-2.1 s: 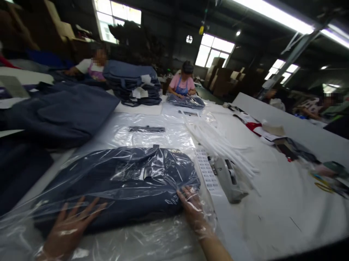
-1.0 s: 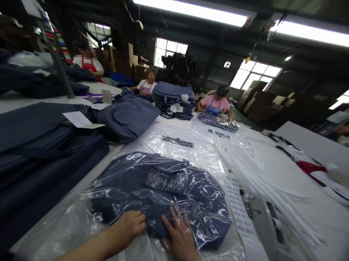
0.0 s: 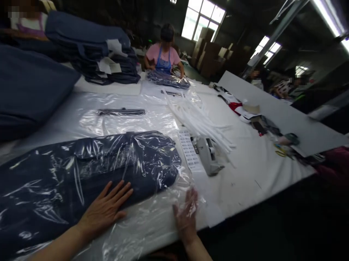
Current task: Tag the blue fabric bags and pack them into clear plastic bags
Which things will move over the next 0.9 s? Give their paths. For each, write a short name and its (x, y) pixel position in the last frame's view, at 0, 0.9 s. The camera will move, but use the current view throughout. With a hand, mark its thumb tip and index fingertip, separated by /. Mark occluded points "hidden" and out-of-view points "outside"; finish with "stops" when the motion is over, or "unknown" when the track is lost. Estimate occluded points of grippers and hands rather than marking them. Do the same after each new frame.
blue fabric bag in clear plastic: (87, 185) (99, 187)
left hand: (129, 214)/(134, 192) (121, 239)/(134, 219)
right hand: (175, 208)/(184, 195) (222, 219)/(220, 210)

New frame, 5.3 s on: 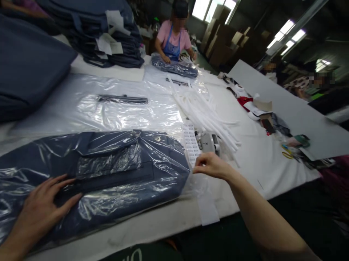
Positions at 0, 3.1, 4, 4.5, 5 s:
blue fabric bag in clear plastic: (98, 185) (97, 186) (92, 191) (65, 196) (106, 162)
left hand: (73, 193)/(71, 182) outside/(28, 216) (12, 257)/(24, 215) unknown
right hand: (192, 175)/(196, 175) (95, 183)/(113, 181) unknown

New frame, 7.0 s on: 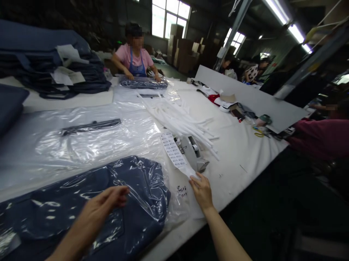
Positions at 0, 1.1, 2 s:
barcode sticker sheet: (176, 154) (172, 154) (134, 164)
left hand: (136, 181)/(140, 185) (176, 160)/(176, 158) (22, 254)/(39, 231)
right hand: (191, 181)/(190, 177) (187, 171)/(186, 169) (65, 213)/(68, 216)

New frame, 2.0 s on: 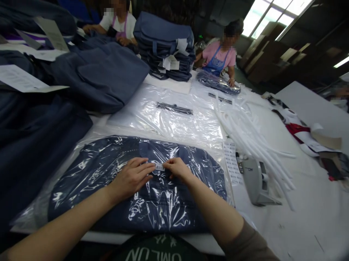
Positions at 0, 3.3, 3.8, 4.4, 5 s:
blue fabric bag: (33, 127) outside outside (111, 188) (114, 207)
left hand: (151, 176)/(157, 169) outside unknown

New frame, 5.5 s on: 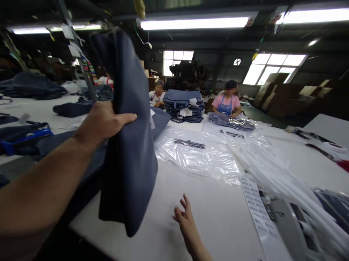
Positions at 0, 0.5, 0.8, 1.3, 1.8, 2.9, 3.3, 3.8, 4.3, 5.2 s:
blue fabric bag: (128, 138) (152, 194) (153, 235) (149, 239) (178, 191) (197, 193) stops
black and white hang tag: hidden hidden hidden hidden (197, 174) (204, 192) (203, 187) (203, 182) (206, 176) (203, 175)
white hang tag: hidden hidden hidden hidden (210, 180) (211, 182) (211, 183) (218, 186) (220, 188) (214, 187)
left hand: (137, 117)/(131, 112) (180, 223)/(189, 217) outside outside (169, 181)/(172, 179) (194, 185)/(192, 183) (198, 182)/(200, 180) (194, 183)/(198, 188) (207, 180)/(203, 184) (202, 175)/(196, 177)
right hand: (179, 206)/(185, 197) (255, 235)/(249, 231) outside outside (216, 205)/(211, 196) (207, 196)/(201, 182) (214, 180)/(212, 183) (219, 186)/(217, 184) stops

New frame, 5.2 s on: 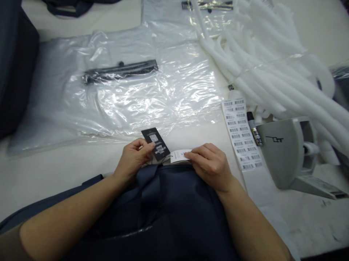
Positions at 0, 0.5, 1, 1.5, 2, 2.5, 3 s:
black and white hang tag: (155, 144) (182, 149) (160, 136) (159, 139) (156, 144) (164, 141) (157, 161)
left hand: (156, 142)/(145, 151) (178, 154)/(175, 145) (162, 136)/(153, 142) (163, 139)/(163, 130) (164, 132)/(152, 138) (159, 126)/(156, 129) (168, 150)/(179, 142)

